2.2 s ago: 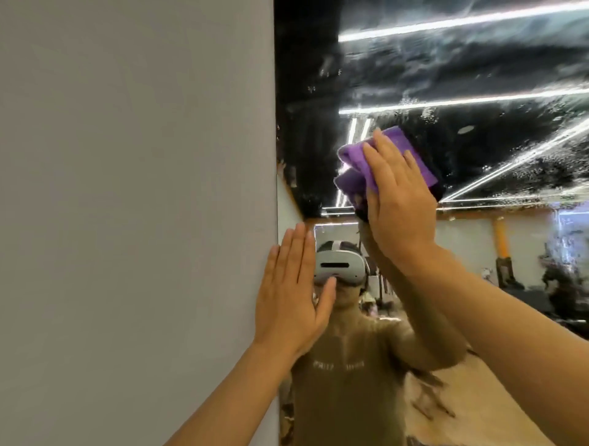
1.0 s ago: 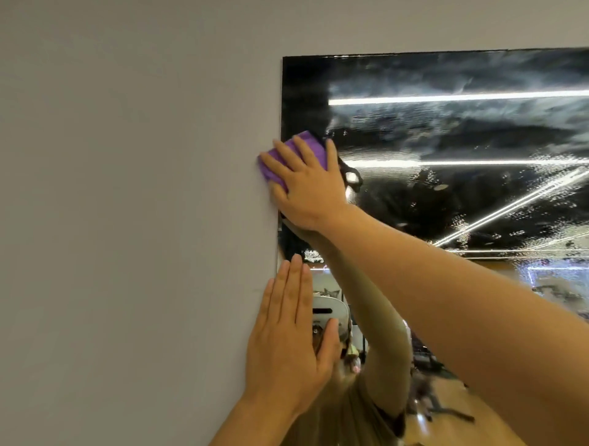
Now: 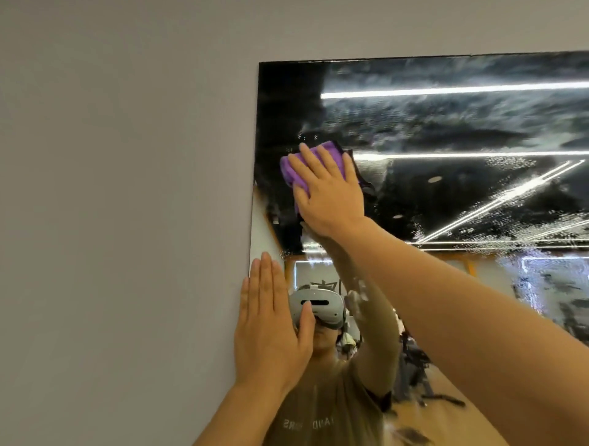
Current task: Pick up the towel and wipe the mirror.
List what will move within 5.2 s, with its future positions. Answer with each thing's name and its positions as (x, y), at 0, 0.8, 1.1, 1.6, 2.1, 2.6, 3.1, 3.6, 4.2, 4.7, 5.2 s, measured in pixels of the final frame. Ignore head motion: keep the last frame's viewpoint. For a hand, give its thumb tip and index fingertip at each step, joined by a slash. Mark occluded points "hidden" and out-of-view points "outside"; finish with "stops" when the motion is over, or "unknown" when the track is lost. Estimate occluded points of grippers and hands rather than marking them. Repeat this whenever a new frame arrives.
purple towel with black trim: (315, 170) (372, 160) (377, 152) (317, 155) (315, 155) (374, 169) (478, 156) (517, 143) (513, 142) (444, 162) (518, 154)
left hand: (308, 299)/(274, 255) (324, 287)/(278, 251) (339, 286)/(278, 253) (330, 276)/(281, 251) (358, 293)/(283, 252) (360, 279)/(310, 247) (388, 278)/(314, 244) (396, 278)/(342, 240) (388, 271)/(340, 240) (431, 265)/(353, 237) (438, 265)/(361, 239)
right hand: (297, 180)/(295, 149) (345, 164)/(353, 133) (357, 159)/(356, 129) (294, 170)/(290, 143) (299, 169)/(291, 142) (351, 180)/(350, 148) (443, 156)/(456, 128) (490, 144)/(494, 117) (488, 144)/(489, 116) (429, 177)/(417, 147) (493, 161)/(491, 129)

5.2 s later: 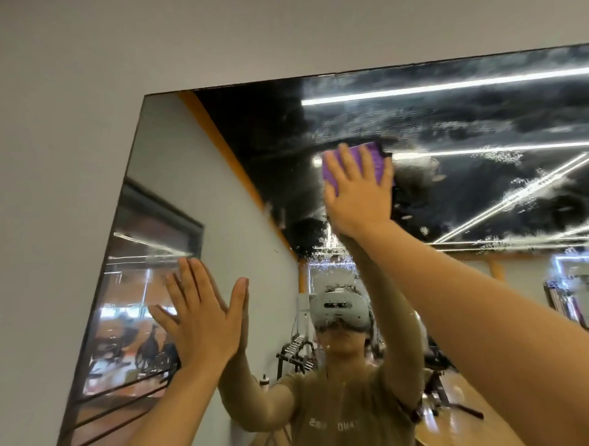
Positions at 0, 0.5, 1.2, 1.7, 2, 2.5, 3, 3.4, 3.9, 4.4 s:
purple towel with black trim: (355, 169) (420, 175) (390, 197) (409, 208) (408, 257) (423, 304) (429, 291) (425, 252) (427, 247) (415, 226)
left hand: (240, 282)/(188, 258) (241, 279)/(201, 257) (240, 283)/(204, 262) stops
right hand: (328, 178)/(332, 146) (390, 174)/(402, 143) (369, 215)/(359, 187) (381, 224)/(377, 193) (385, 275)/(376, 243) (395, 319)/(391, 278) (402, 296)/(401, 259) (404, 255)/(403, 220) (403, 253)/(403, 217) (384, 231)/(389, 197)

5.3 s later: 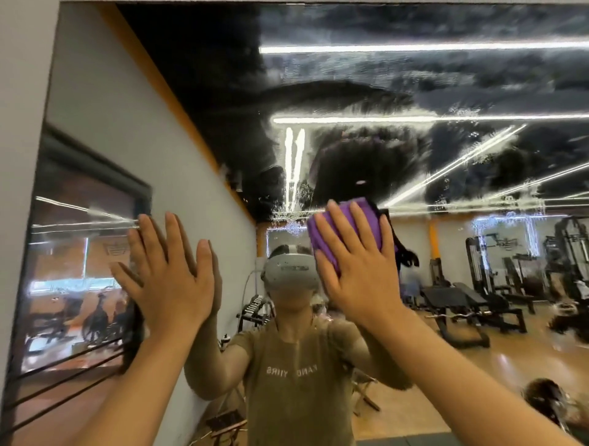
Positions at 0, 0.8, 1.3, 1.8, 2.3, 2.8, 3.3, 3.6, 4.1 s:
purple towel with black trim: (350, 238) (323, 162) (303, 224) (286, 276) (267, 243) (248, 195) (226, 159) (222, 278) (204, 190)
left hand: (202, 242)/(164, 212) (192, 258)/(165, 219) (185, 259)/(162, 220) (179, 269)/(163, 227) (166, 281)/(153, 232) (171, 282)/(154, 236) (168, 282)/(148, 237) (164, 282)/(144, 236) (138, 286)/(119, 238)
right hand: (318, 253)/(319, 214) (295, 169)/(301, 136) (272, 241)/(276, 204) (256, 299)/(259, 257) (238, 255)/(245, 215) (217, 209)/(224, 173) (198, 174)/(202, 142) (196, 301)/(198, 258) (176, 206)/(185, 170)

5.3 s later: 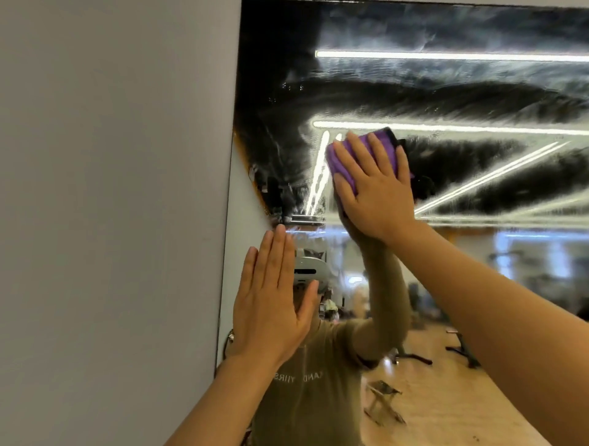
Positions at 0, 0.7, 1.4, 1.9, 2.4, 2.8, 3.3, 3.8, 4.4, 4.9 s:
purple towel with black trim: (364, 164) (331, 184) (290, 199) (268, 139) (256, 234) (274, 209) (280, 203) (267, 295) (265, 311) (277, 285)
left hand: (313, 277)/(285, 233) (289, 289)/(252, 245) (276, 304)/(235, 259) (266, 316)/(229, 269) (259, 327)/(228, 280) (252, 337)/(226, 283) (253, 348)/(215, 276) (253, 347)/(227, 263) (233, 376)/(231, 260) (226, 384)/(229, 263)
right hand: (338, 175)/(338, 143) (308, 205)/(300, 171) (271, 228)/(261, 196) (243, 158)/(237, 126) (246, 266)/(224, 240) (258, 240)/(244, 210) (256, 226)/(249, 194) (248, 330)/(229, 292) (241, 344)/(229, 301) (261, 313)/(246, 274)

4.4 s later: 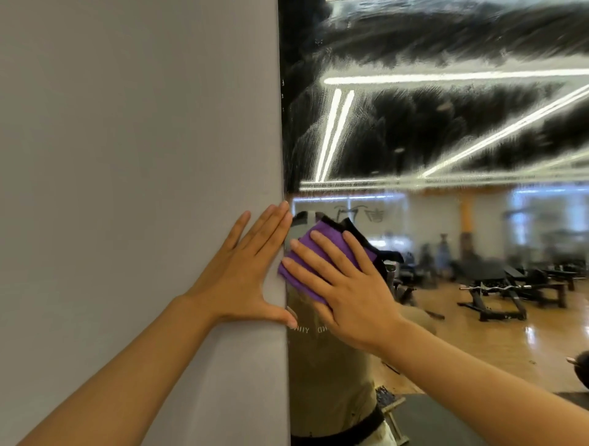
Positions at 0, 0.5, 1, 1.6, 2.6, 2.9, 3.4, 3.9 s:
purple towel with black trim: (326, 260) (335, 235) (333, 293) (336, 352) (372, 282) (388, 254) (391, 325) (430, 315)
left hand: (304, 318)/(289, 214) (298, 325)/(287, 217) (298, 321)/(289, 215) (294, 271)/(287, 215) (302, 261)/(287, 213) (302, 261)/(291, 213) (318, 259)/(299, 214) (316, 260)/(318, 220)
right hand: (306, 291)/(289, 253) (322, 262)/(303, 228) (327, 323)/(299, 290) (334, 390)/(301, 356) (354, 314)/(340, 271) (373, 285)/(352, 245) (384, 361)/(353, 326) (405, 342)/(394, 297)

